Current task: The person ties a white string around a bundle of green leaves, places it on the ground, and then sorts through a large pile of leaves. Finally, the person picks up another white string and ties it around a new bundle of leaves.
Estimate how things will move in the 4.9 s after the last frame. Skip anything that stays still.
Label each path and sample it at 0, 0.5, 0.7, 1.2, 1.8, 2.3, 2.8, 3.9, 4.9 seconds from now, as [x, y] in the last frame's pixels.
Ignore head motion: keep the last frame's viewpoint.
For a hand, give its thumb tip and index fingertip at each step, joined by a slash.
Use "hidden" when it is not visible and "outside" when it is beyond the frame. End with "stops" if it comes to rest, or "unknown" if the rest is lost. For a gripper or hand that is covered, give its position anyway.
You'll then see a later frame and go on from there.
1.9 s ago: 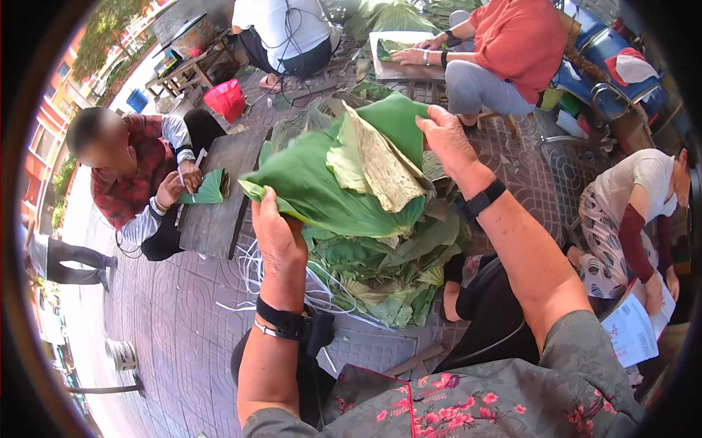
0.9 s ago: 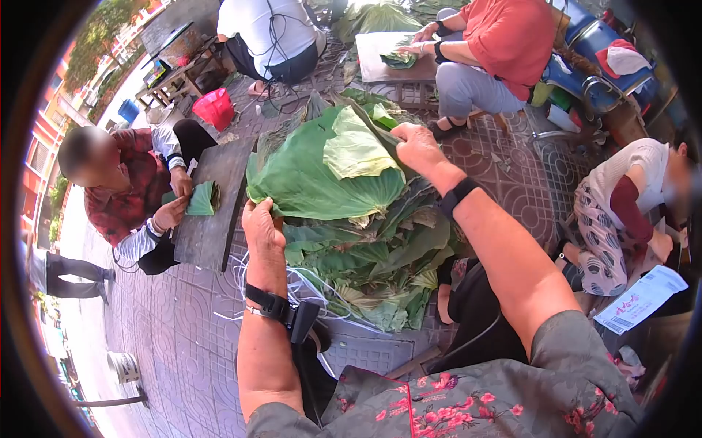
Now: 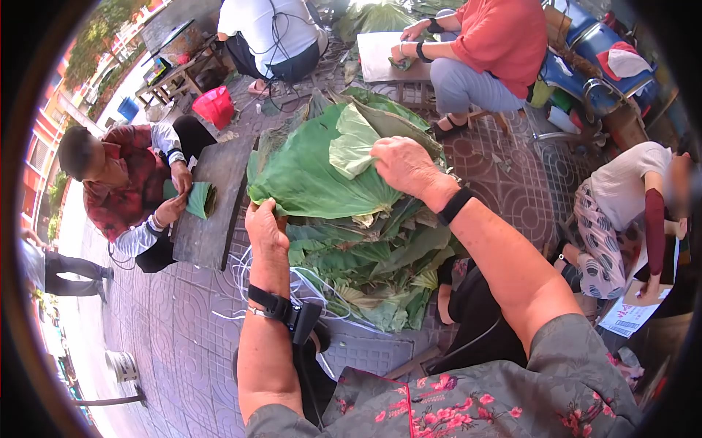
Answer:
stack of broad green lotus leaves: [332, 164] [337, 162] [337, 161] [338, 165] [335, 163] [317, 175] [310, 184] [342, 165] [342, 165]
left hand: [272, 199]/[265, 188] [270, 199]/[264, 188] [266, 206]/[260, 194] [338, 202]/[308, 182] [388, 223]/[370, 187] [395, 239]/[382, 200] [391, 231]/[374, 191] [403, 280]/[404, 251] [381, 326]/[377, 309]
right hand: [376, 164]/[377, 154] [391, 133]/[395, 109] [379, 161]/[388, 146] [359, 172]/[367, 143] [349, 171]/[354, 139] [320, 149]/[325, 113] unknown

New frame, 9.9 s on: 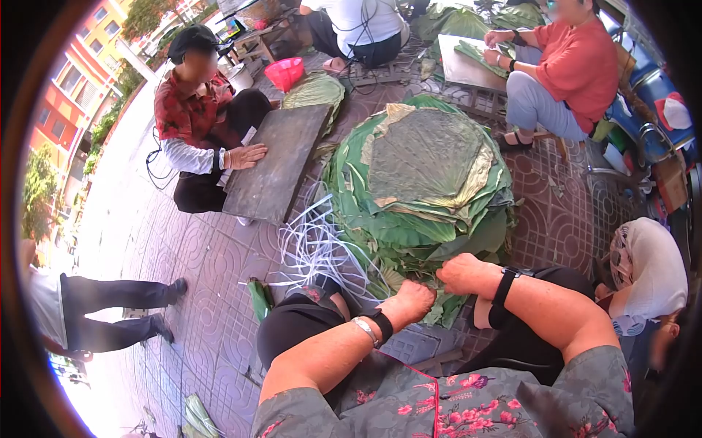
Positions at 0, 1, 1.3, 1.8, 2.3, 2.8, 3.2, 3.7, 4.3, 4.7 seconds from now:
bundle of green and dried tan lotus leaves: [261, 300] [261, 300] [261, 300] [261, 312] [280, 324] [293, 314] [280, 305] [306, 193] [475, 189] [465, 204]
white plastic tying string: hidden [264, 324] [264, 324] [264, 324] [278, 324] [293, 315] [272, 315] [298, 205] [467, 198] [460, 205]
left hand: [426, 311]/[424, 298] [423, 301]/[418, 280] [233, 244]/[236, 233] [280, 337]/[259, 342] [292, 334]/[283, 343] [303, 320]/[305, 324] [267, 323]/[261, 319] [271, 237]/[268, 222] [465, 194]/[458, 187] [461, 193]/[460, 194]
right hand: [448, 292]/[449, 280] [422, 281]/[424, 277] [432, 298]/[432, 286] [440, 306]/[436, 292] [433, 304]/[432, 291] [444, 307]/[442, 294] [437, 305]/[437, 293] [401, 242]/[379, 231] [487, 173]/[471, 173] [475, 178]/[459, 185]

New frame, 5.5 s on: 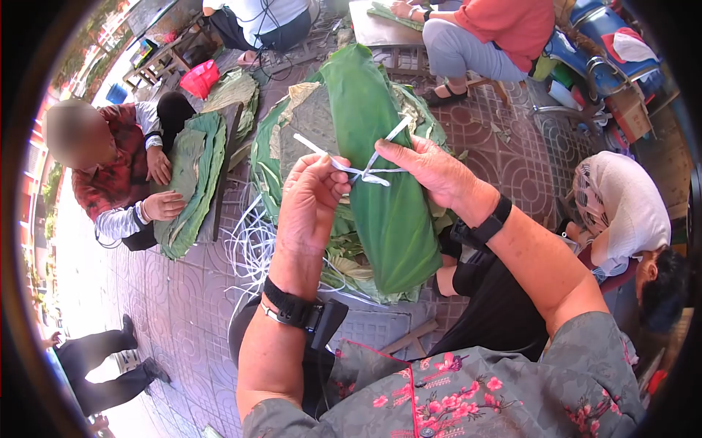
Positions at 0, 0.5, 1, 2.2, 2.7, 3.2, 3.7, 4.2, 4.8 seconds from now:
bundle of green and dried tan lotus leaves: [381, 170] [373, 172] [373, 172] [364, 173] [348, 188] [364, 152] [369, 153] [332, 192] [337, 188]
white plastic tying string: [364, 172] [354, 172] [364, 170] [363, 170] [335, 200] [234, 202] [185, 222] hidden hidden
left hand: [323, 160]/[328, 159] [247, 156]/[254, 153] [355, 190]/[352, 176] [314, 181]/[321, 189] [285, 187]/[289, 193] [172, 204]/[198, 204] [208, 235]/[195, 244] [323, 206]/[300, 176] [283, 191]/[310, 179]
right hand: [382, 143]/[371, 146] [374, 153]/[361, 154] [374, 148]/[367, 152] [378, 136]/[365, 147] [361, 157]/[347, 159] [395, 125]/[364, 125] [390, 122]/[366, 127] [337, 175]/[328, 172] [375, 130]/[360, 129]

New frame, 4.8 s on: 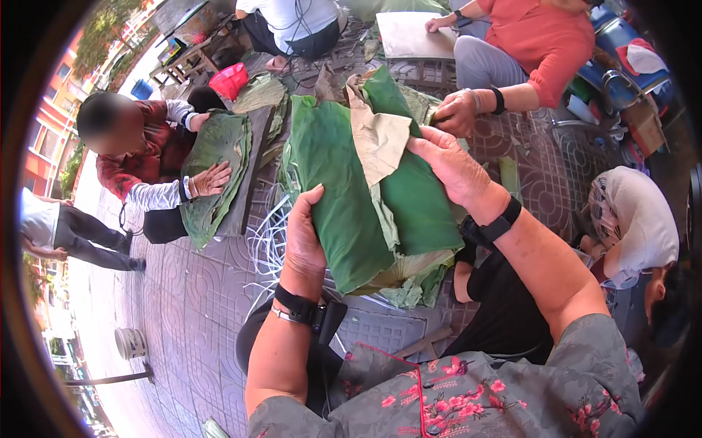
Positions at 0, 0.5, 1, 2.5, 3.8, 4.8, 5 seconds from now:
bundle of green and dried tan lotus leaves: [371, 186] [358, 184] [342, 176] [293, 181] [274, 183] [298, 180] [297, 175]
left hand: [321, 186]/[345, 178] [310, 183]/[333, 172] [289, 183]/[312, 167] [230, 176]/[268, 149] [276, 184]/[236, 152] [304, 224]/[275, 199] [287, 217]/[264, 189]
right hand: [407, 136]/[392, 135] [381, 160]/[397, 117] [397, 137]/[388, 138] [339, 173]/[352, 153] [281, 216]/[277, 160] [319, 246]/[281, 206] [318, 228]/[280, 189]

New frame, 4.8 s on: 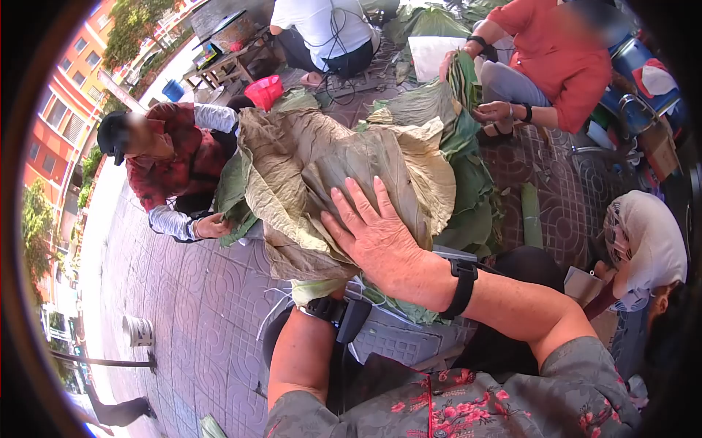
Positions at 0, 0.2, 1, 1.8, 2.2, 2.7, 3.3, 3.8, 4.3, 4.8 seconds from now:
bundle of green and dried tan lotus leaves: [340, 192] [342, 187] [430, 155] [431, 150] [399, 162] [340, 178] [329, 193] [365, 160] [403, 178] [403, 177]
left hand: [339, 234]/[315, 208] [328, 224]/[307, 198] [352, 197]/[362, 207] [398, 174]/[404, 183] [383, 173]/[373, 159] [331, 205]/[351, 190] [316, 237]/[313, 217] [335, 214]/[343, 196] [357, 194]/[377, 179] [351, 200]/[367, 190]
right hand: [357, 253]/[327, 213] [359, 236]/[329, 198] [476, 99]/[454, 95] [471, 102]/[444, 96] [436, 118]/[405, 125] [346, 234]/[353, 180] [404, 212]/[390, 238] [474, 116]/[453, 103] [476, 167]/[479, 159] [392, 241]/[386, 226]

